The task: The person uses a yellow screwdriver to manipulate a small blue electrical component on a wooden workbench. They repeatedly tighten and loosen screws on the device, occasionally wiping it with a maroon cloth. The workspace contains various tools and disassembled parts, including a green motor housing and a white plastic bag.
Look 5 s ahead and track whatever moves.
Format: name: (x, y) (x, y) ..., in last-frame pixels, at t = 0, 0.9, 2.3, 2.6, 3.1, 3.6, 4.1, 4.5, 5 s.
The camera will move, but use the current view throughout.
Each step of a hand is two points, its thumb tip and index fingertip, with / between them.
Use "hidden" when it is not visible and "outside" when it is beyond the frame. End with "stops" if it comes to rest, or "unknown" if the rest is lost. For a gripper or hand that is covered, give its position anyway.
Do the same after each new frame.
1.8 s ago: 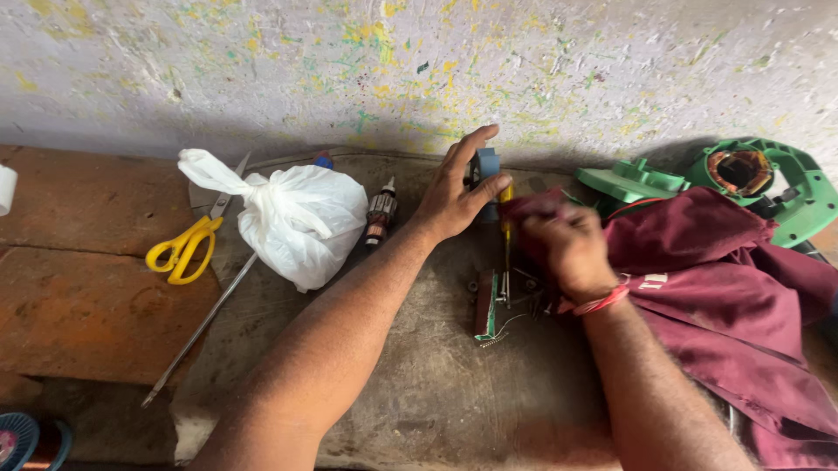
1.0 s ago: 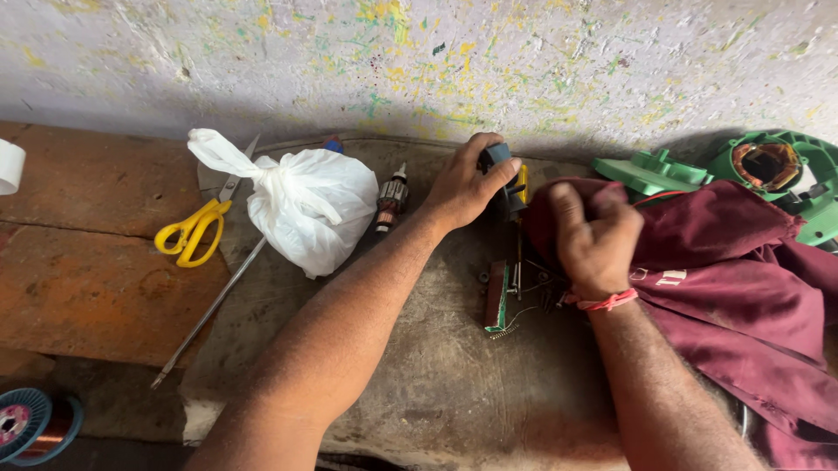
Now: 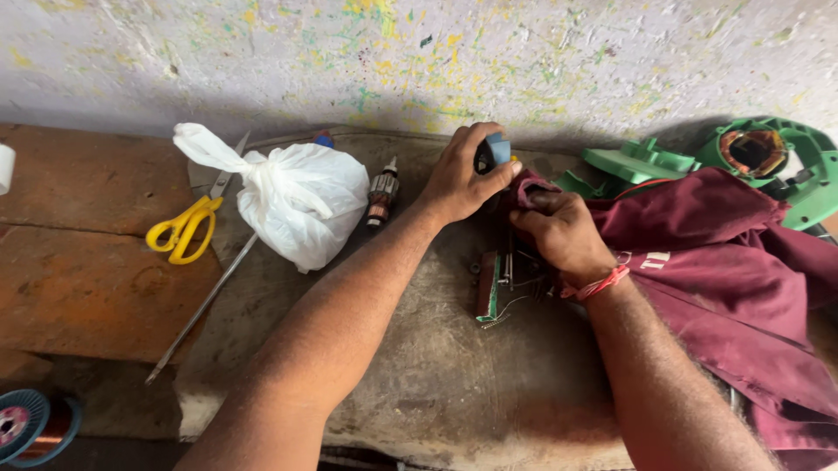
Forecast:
maroon cloth: (707, 271) (715, 272) (707, 268) (708, 270) (708, 267) (712, 273) (706, 272) (731, 276) (700, 271)
right hand: (513, 216)/(513, 224) (540, 198)/(544, 197) (505, 226)/(512, 225) (503, 223)/(518, 225) (522, 211)/(518, 213) (579, 179)/(589, 189) (503, 224)/(517, 209) (622, 169)/(636, 164) (636, 197)/(680, 218)

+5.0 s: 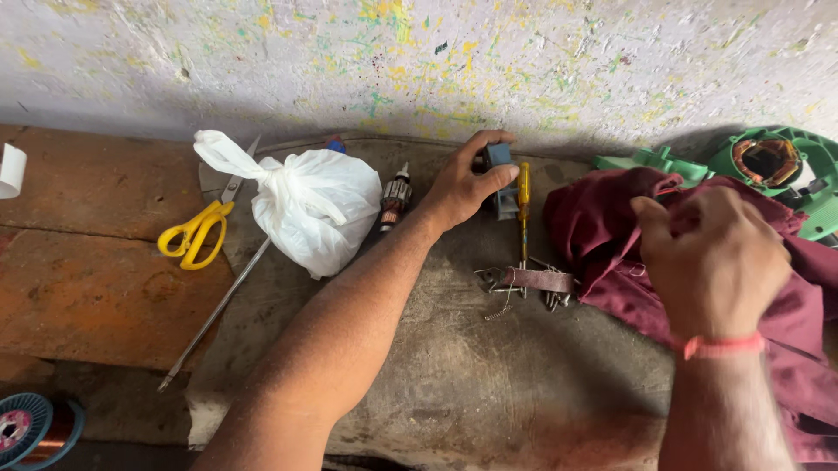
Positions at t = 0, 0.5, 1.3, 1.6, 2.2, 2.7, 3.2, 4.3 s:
reddish-brown sandpaper strip: (537, 280) (525, 261) (513, 242) hidden hidden hidden hidden hidden
left hand: (513, 175)/(512, 141) (514, 189)/(514, 135) (517, 193)/(506, 130) stops
right hand: (644, 208)/(688, 229) (538, 269)/(540, 220) (508, 245)/(519, 231) (508, 252)/(499, 219) (520, 257)/(509, 229) (509, 262)/(506, 241) (526, 245)/(513, 227) (499, 244)/(504, 215)

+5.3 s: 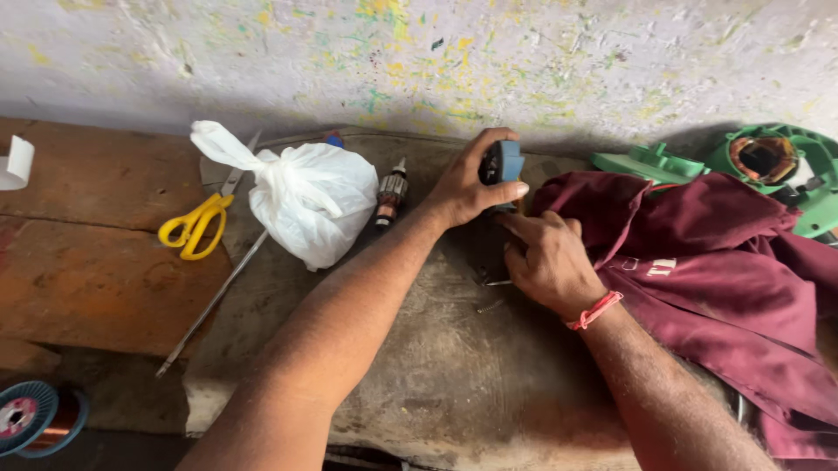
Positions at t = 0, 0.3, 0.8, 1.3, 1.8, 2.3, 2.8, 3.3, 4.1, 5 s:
right hand: (510, 249)/(498, 217) (508, 254)/(498, 219) (500, 241)/(497, 214) (505, 241)/(501, 216) (512, 238)/(502, 212) (500, 229)/(504, 218) (508, 242)/(504, 217) (500, 232)/(510, 227) (497, 241)/(498, 218) (487, 238)/(503, 223)

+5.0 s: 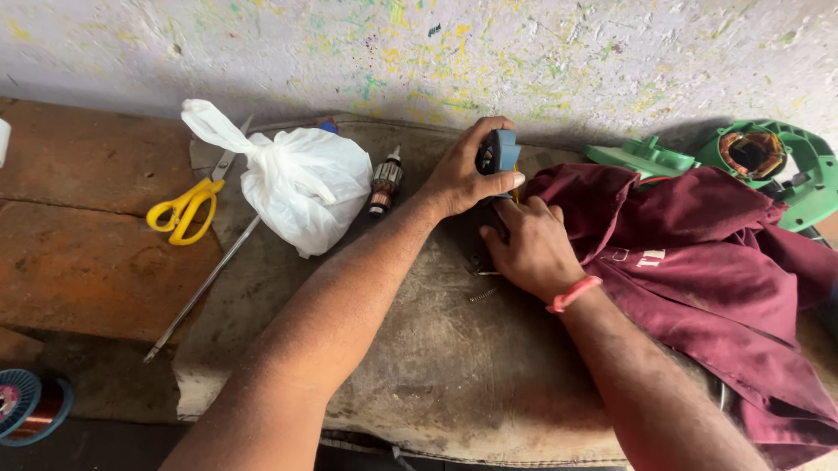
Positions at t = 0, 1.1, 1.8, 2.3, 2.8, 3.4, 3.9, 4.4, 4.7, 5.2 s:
reddish-brown sandpaper strip: (500, 220) (507, 227) (581, 199) (544, 220) (502, 217) (501, 220) (498, 209) (499, 223) (499, 223) (495, 216)
left hand: (518, 185)/(511, 130) (515, 184)/(505, 129) (515, 157)/(511, 123) (518, 165)/(498, 123) (521, 171)/(504, 124) stops
right hand: (485, 233)/(500, 219) (496, 232)/(495, 209) (575, 202)/(561, 180) (541, 226)/(528, 194) (497, 224)/(504, 210) (495, 227)/(492, 209) (504, 221)/(504, 215) (496, 231)/(491, 210) (498, 233)/(490, 208) (501, 226)/(498, 208)

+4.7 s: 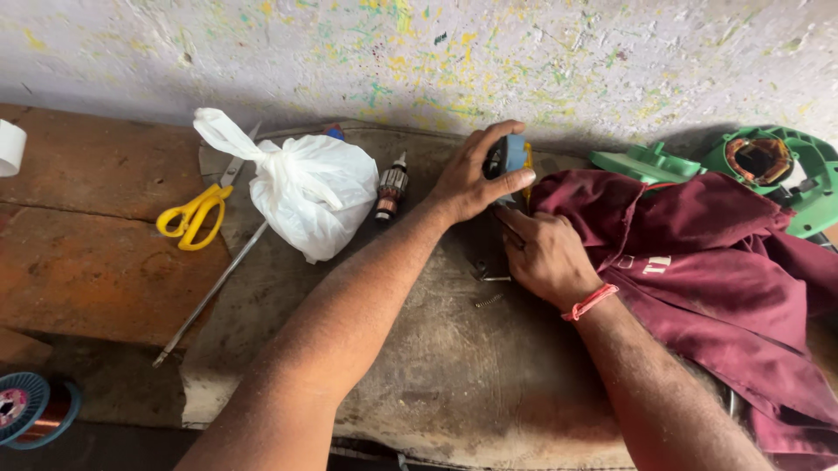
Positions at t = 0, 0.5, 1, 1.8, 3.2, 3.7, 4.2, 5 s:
reddish-brown sandpaper strip: (511, 228) (507, 221) (507, 225) (507, 219) (537, 266) stops
left hand: (531, 179)/(519, 122) (529, 176)/(518, 126) (530, 178)/(521, 123) (528, 175)/(517, 123) (523, 162)/(504, 125) (527, 168)/(512, 125) (523, 163)/(509, 126) (525, 159)/(508, 124)
right hand: (508, 237)/(500, 212) (511, 230)/(508, 212) (508, 237)/(500, 207) (510, 227)/(504, 207) (512, 222)/(524, 214) (499, 222)/(515, 213) (585, 182)/(578, 183) (504, 232)/(518, 211)

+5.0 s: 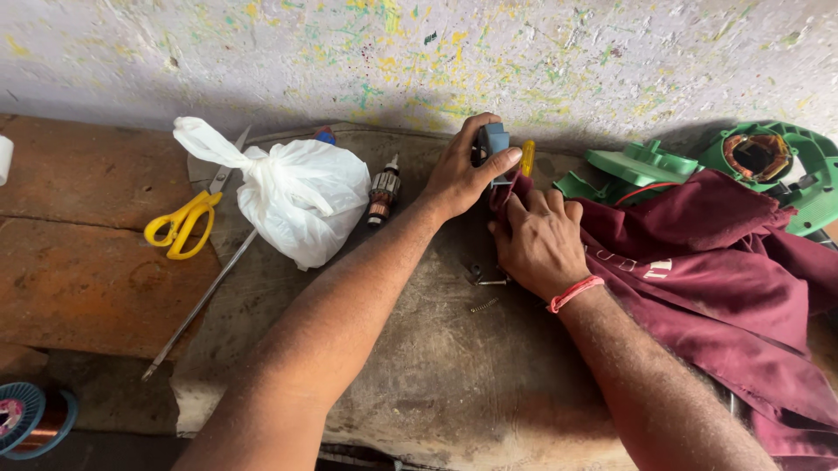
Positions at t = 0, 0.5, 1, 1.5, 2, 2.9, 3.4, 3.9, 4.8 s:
small blue electrical component: (492, 152) (499, 154) (499, 160) (499, 152) (504, 158) (505, 154) (497, 157) (504, 151) (509, 159)
left hand: (514, 156)/(497, 121) (523, 173)/(503, 124) (514, 157)/(507, 128) (515, 161)/(508, 129) (523, 173)/(514, 136) (525, 169)/(513, 132) (522, 161)/(508, 129) (527, 165)/(514, 131) (508, 147)/(521, 136)
right hand: (494, 230)/(508, 208) (509, 223)/(504, 214) (561, 184)/(572, 175) (494, 226)/(508, 209) (503, 212)/(505, 220) (489, 225)/(498, 206) (550, 206)/(546, 207) (497, 227)/(511, 213) (519, 198)/(518, 199)

